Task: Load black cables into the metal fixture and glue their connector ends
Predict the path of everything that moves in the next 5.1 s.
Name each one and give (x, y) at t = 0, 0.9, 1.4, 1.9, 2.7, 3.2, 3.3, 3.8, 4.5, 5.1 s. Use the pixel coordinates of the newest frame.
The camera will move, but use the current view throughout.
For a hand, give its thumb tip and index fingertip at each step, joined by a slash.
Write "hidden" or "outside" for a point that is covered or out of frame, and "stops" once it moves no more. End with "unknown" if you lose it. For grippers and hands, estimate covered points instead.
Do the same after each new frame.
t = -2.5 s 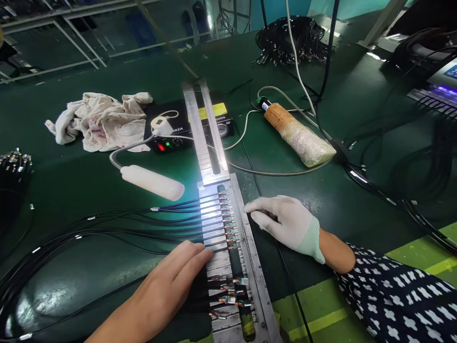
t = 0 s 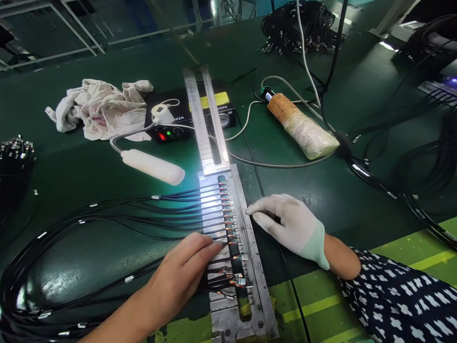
looped bundle of black cables: (114, 284) (94, 314) (82, 332) (92, 318) (95, 313) (98, 310) (99, 309) (103, 304) (103, 304) (91, 318)
left hand: (205, 260)/(223, 247) (209, 267)/(225, 248) (201, 269)/(211, 267) (201, 258)/(225, 251) (198, 282)/(205, 279) (208, 267)/(211, 271) (208, 267)/(215, 267) (208, 267)/(224, 261) (207, 270)/(229, 261) (224, 267)/(242, 251)
right hand: (257, 214)/(247, 215) (245, 215)/(237, 187) (256, 216)/(250, 193) (254, 214)/(246, 203) (255, 214)/(245, 206) (255, 213)/(246, 207) (255, 213)/(246, 208) (255, 212)/(247, 207) (256, 212)/(246, 206) (258, 217)/(248, 208)

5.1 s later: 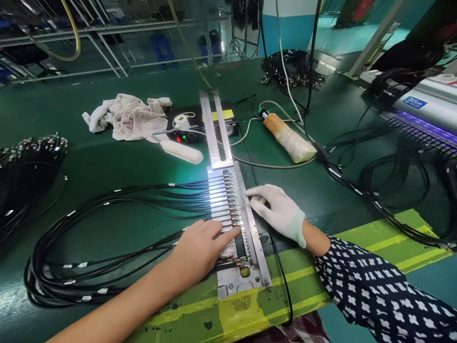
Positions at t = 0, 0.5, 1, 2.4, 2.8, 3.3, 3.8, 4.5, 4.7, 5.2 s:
looped bundle of black cables: (123, 257) (128, 257) (128, 255) (137, 246) (138, 247) (134, 249) (133, 254) (133, 255) (131, 254) (129, 253)
left hand: (223, 238)/(239, 229) (200, 262)/(202, 268) (192, 262)/(192, 263) (219, 236)/(230, 238) (217, 243)/(229, 239) (204, 254)/(225, 240) (200, 249)/(210, 241) (205, 258)/(217, 244) (204, 256)/(216, 243) (184, 261)/(217, 244)

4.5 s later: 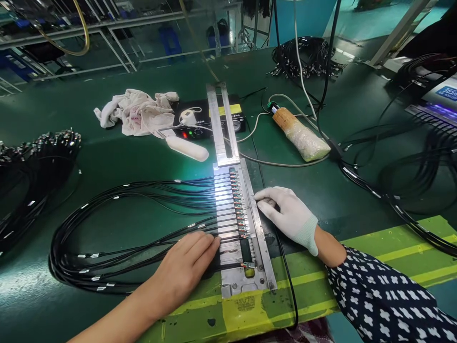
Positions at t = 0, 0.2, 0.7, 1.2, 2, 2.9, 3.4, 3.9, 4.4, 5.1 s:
left hand: (209, 256)/(221, 242) (207, 254)/(220, 242) (188, 257)/(221, 243) (195, 255)/(226, 245) (210, 261)/(224, 258) (205, 257)/(227, 246) (200, 262)/(220, 250) (205, 266)/(212, 263) (200, 264)/(226, 254) (199, 267)/(223, 253)
right hand: (260, 203)/(254, 201) (261, 203)/(254, 201) (261, 203)/(255, 201) (260, 202)/(254, 201) (265, 211)/(256, 208) (264, 211)/(256, 208) (265, 212)/(257, 209) (266, 216)/(259, 215) stops

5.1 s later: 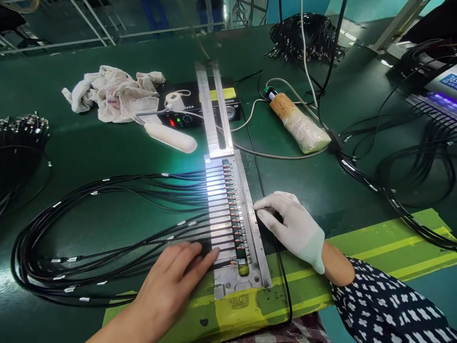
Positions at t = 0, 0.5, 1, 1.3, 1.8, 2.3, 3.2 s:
looped bundle of black cables: (114, 253) (110, 264) (111, 260) (114, 257) (112, 261) (115, 258) (117, 257)
left hand: (190, 268)/(216, 252) (203, 278)/(212, 275) (202, 269)/(222, 261) (199, 276)/(225, 261) (199, 286)/(221, 267) (198, 289)/(217, 270) (193, 301)/(220, 275)

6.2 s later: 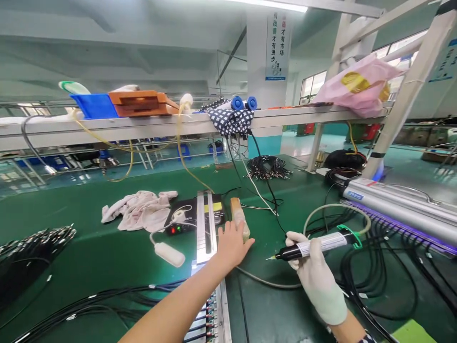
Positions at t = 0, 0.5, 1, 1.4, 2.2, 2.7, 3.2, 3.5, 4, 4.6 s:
glue dispenser syringe: (314, 246) (249, 248) (231, 247) (229, 251) (229, 251) (228, 251) (229, 250) (227, 245) (228, 250) (228, 249)
left hand: (252, 236)/(245, 220) (199, 257)/(196, 262) (201, 259)/(196, 267) (201, 258)/(196, 266) stops
right hand: (313, 235)/(290, 233) (247, 248)/(239, 253) (229, 261)/(226, 255) (226, 270)/(219, 258) (226, 269)/(218, 259) (225, 267)/(218, 259) (225, 267)/(218, 257) (227, 264)/(220, 253) (225, 268)/(217, 258) (226, 268)/(218, 259)

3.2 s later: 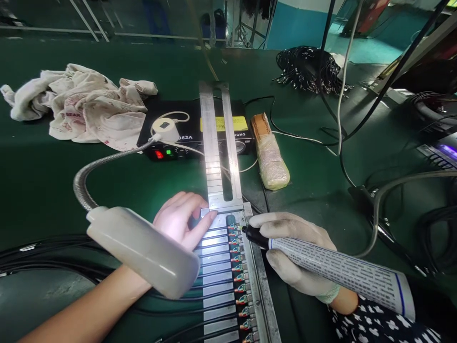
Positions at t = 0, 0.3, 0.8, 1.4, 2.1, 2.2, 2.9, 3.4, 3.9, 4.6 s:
glue dispenser syringe: (332, 267) (359, 278) (342, 274) (344, 274) (342, 275) (349, 280) (365, 303) (349, 295) (353, 299) (349, 294)
right hand: (270, 248)/(260, 237) (284, 253)/(274, 240) (274, 254)/(264, 244) (278, 256)/(266, 246) (274, 256)/(265, 244) (279, 259)/(269, 246) (285, 276)/(275, 258) (277, 267)/(266, 256) (280, 271)/(270, 259) (279, 266)/(267, 256)

